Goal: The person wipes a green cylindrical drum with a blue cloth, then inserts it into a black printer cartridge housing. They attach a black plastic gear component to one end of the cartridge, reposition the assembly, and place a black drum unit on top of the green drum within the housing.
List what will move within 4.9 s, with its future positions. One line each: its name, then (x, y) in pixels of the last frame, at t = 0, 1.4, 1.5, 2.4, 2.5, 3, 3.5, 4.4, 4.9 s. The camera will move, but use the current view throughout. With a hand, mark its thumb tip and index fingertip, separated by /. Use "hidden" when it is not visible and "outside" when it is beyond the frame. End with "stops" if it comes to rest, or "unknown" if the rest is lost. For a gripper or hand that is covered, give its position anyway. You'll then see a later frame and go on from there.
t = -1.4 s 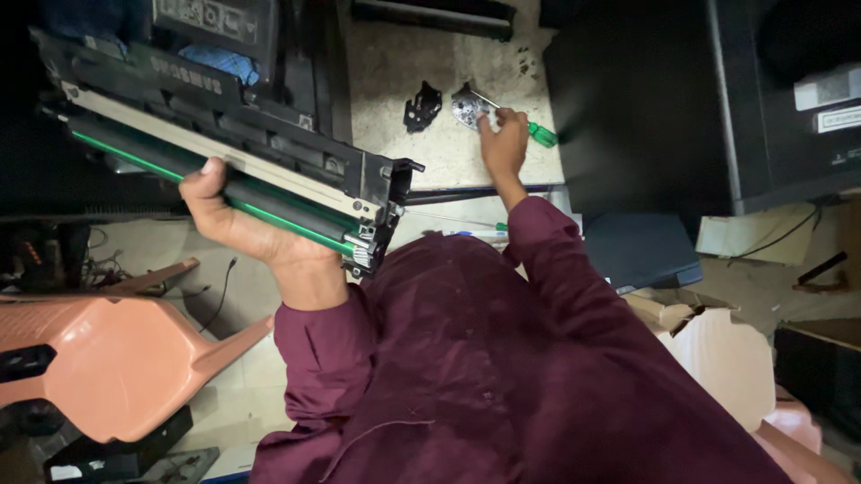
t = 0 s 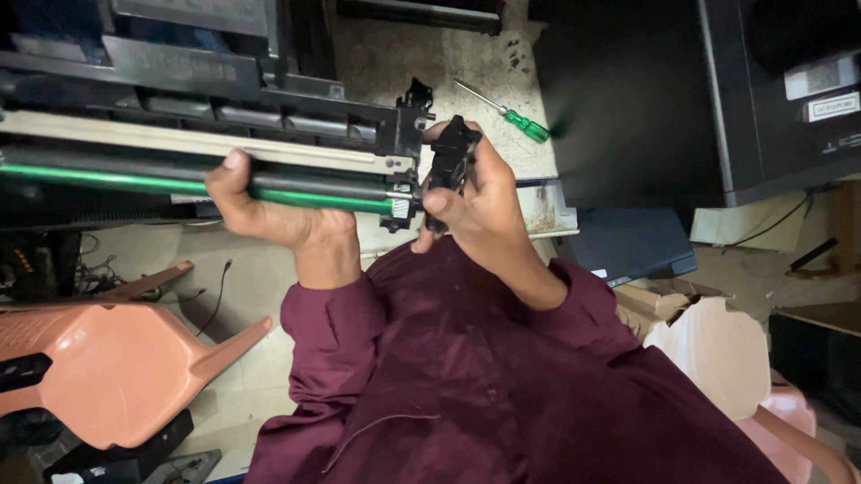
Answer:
black Samsung toner cartridge with green drum: (202, 132) (210, 141) (209, 149) (223, 170) (224, 173) (223, 223) (233, 256) (235, 288) (210, 237)
black plastic gear end cap: (451, 164) (452, 170) (451, 170) (490, 207) (495, 210) (510, 227) (511, 240) (491, 240) (481, 240)
left hand: (236, 160)/(240, 134) (248, 172)/(258, 184) (242, 176)/(255, 188) (254, 218)/(239, 154) (254, 217)/(222, 123) (257, 277)/(225, 175) (227, 297)/(159, 195) (258, 378)/(206, 314) (228, 285)/(180, 182)
right hand: (426, 194)/(430, 141) (439, 223)/(442, 146) (445, 216)/(457, 112) (476, 222)/(498, 143) (483, 229)/(505, 152) (502, 249)/(517, 176) (498, 275)/(509, 183) (492, 291)/(507, 226) (454, 311)/(483, 172)

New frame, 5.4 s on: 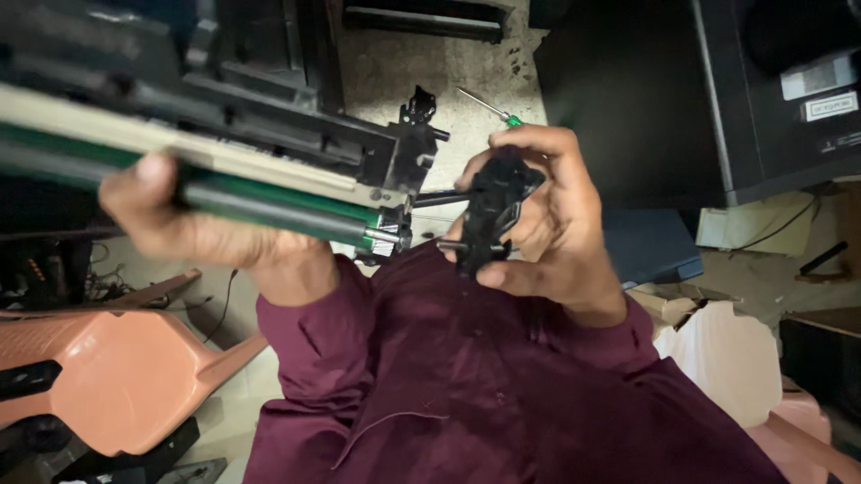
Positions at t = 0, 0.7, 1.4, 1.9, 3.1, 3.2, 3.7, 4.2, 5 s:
black Samsung toner cartridge with green drum: (202, 141) (256, 48) (214, 24) (224, 23) (169, 42) (171, 48) (174, 57) (178, 56) (174, 33)
black plastic gear end cap: (492, 208) (459, 172) (460, 164) (461, 154) (472, 155) (472, 156) (479, 175) (488, 176) (487, 175)
left hand: (167, 166)/(175, 140) (227, 50)/(242, 6) (231, 61)/outside (243, 55)/(243, 0) (240, 96)/(242, 71) (247, 104)/(246, 67) (255, 119)/(261, 97) (262, 120)/(264, 102) (192, 73)/(211, 20)
right hand: (475, 269)/(508, 135) (434, 233)/(500, 100) (436, 219)/(494, 96) (442, 207)/(493, 83) (462, 208)/(492, 85) (466, 211)/(497, 89) (471, 223)/(497, 104) (476, 223)/(502, 102) (466, 224)/(523, 97)

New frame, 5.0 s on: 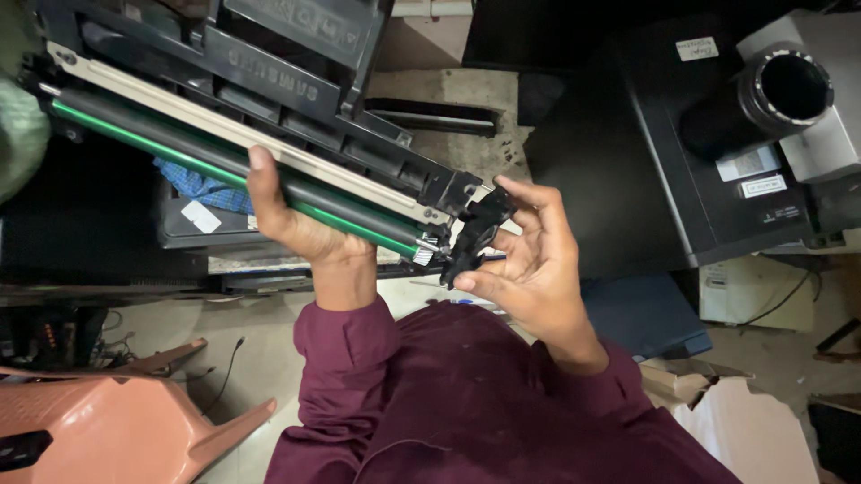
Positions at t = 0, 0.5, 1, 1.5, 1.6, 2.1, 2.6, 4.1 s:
black Samsung toner cartridge with green drum: (256, 132) (240, 158) (246, 152) (241, 161) (241, 158) (255, 169) (244, 194) (322, 151)
black plastic gear end cap: (476, 234) (479, 236) (485, 237) (487, 232) (485, 229) (492, 226) (493, 239) (504, 235)
left hand: (264, 157)/(280, 124) (283, 193)/(287, 138) (289, 186)/(299, 163) (291, 203)/(305, 186) (290, 202)/(303, 190) (298, 207)/(309, 206) (289, 234)/(219, 123) (333, 182)/(338, 150)
right hand: (460, 273)/(502, 178) (470, 276)/(498, 181) (474, 281)/(504, 187) (473, 278)/(502, 181) (468, 276)/(501, 179) (468, 274)/(512, 177) (477, 292)/(507, 183) (630, 297)/(652, 142)

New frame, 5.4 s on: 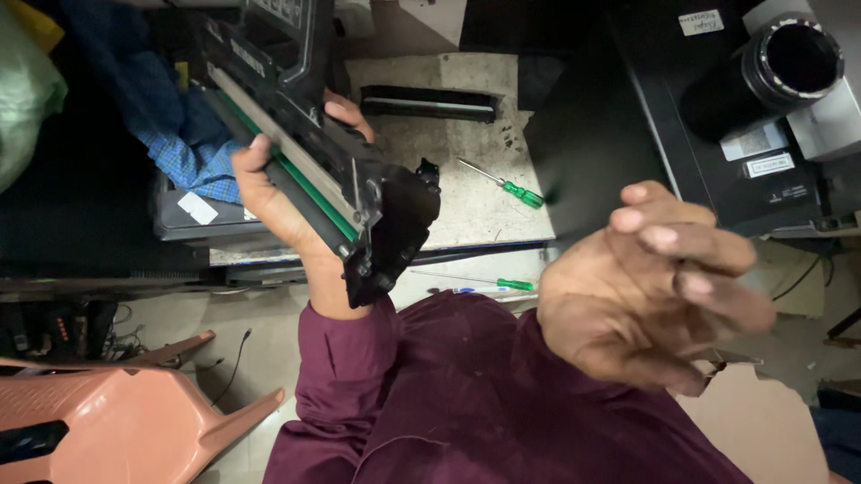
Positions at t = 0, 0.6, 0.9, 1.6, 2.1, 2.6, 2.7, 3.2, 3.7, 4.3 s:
black Samsung toner cartridge with green drum: (307, 148) (309, 136) (348, 136) (340, 157) (418, 207) (456, 226) (454, 232) (439, 230) (427, 222) (413, 229)
black plastic gear end cap: (394, 231) (407, 222) (484, 223) (534, 142) (533, 83) (423, 96) (430, 95) (412, 99) (398, 105) (371, 118)
left hand: (259, 139)/(272, 82) (270, 132)/(298, 85) (328, 141)/(348, 105) (418, 184)/(369, 153) (358, 238)/(391, 209) (380, 235)/(450, 211) (375, 234)/(456, 207) (404, 251)/(439, 228) (377, 286)/(421, 234) (381, 279)/(416, 237)
right hand: (700, 376)/(689, 280) (596, 425)/(592, 334) (616, 483)/(675, 358) (519, 189)/(501, 143) (549, 122)/(520, 111) (460, 115)/(440, 123) (453, 112)/(433, 123) (487, 81)/(409, 111) (420, 144)/(432, 140) (400, 157)/(387, 138)

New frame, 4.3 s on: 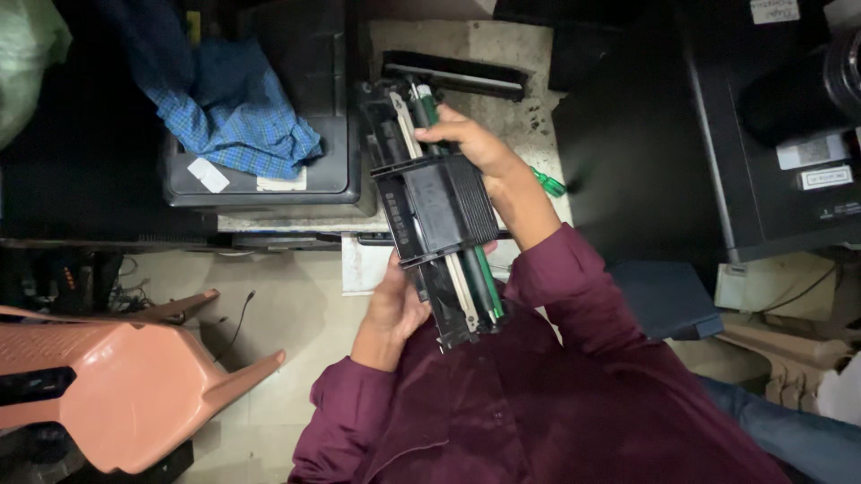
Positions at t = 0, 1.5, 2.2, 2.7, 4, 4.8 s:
black Samsung toner cartridge with green drum: (430, 212) (331, 157) (317, 142) (300, 129) (275, 128) (375, 112)
black plastic gear end cap: (394, 89) (239, 71) (207, 75) (157, 53) (51, 51) hidden
black plastic end plate: hidden (446, 166) (485, 166) (463, 204) (467, 185) (466, 190)
left hand: (396, 263)/(432, 220) (257, 141)/(288, 110) (260, 146)/(286, 110) (271, 162)/(281, 116) (294, 177)/(297, 138) (283, 77)/(323, 52)
right hand: (422, 134)/(408, 111) (457, 162)/(452, 152) (494, 168)/(481, 133) (477, 193)/(465, 164) (473, 174)/(460, 136) (426, 242)/(457, 166)

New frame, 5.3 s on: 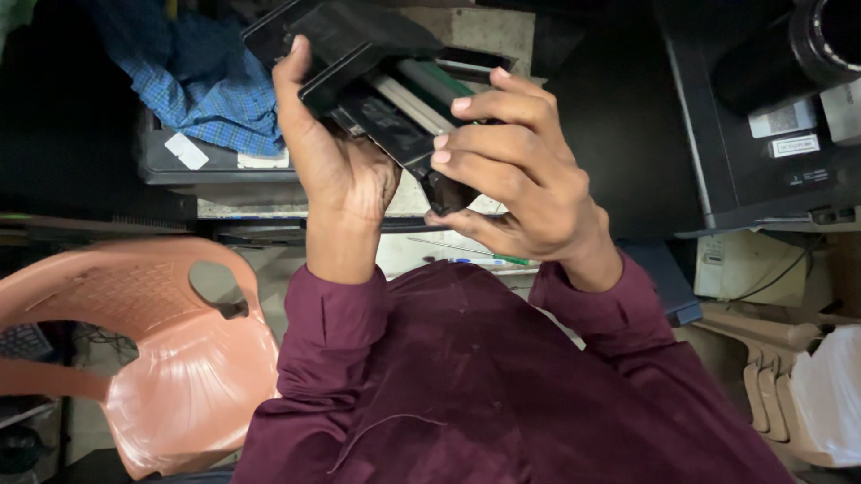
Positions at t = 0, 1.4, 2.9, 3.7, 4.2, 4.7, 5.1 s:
black Samsung toner cartridge with green drum: (377, 94) (399, 86) (379, 98) (403, 105) (413, 130) (429, 160) (418, 175)
black plastic end plate: (451, 188) (472, 190) (511, 163) (521, 192) (491, 232) (426, 299) (421, 309)
left hand: (294, 43)/(345, 29) (323, 25)/(358, 22) (330, 97)/(353, 87) (342, 99)/(363, 91) (352, 108)/(368, 106) (380, 159)/(418, 153) (365, 184)/(405, 168)
right hand: (422, 223)/(442, 161) (467, 209)/(471, 181) (564, 252)/(608, 150) (636, 301)/(708, 173) (586, 292)/(649, 193) (491, 138)/(491, 150) (482, 174)/(488, 176)

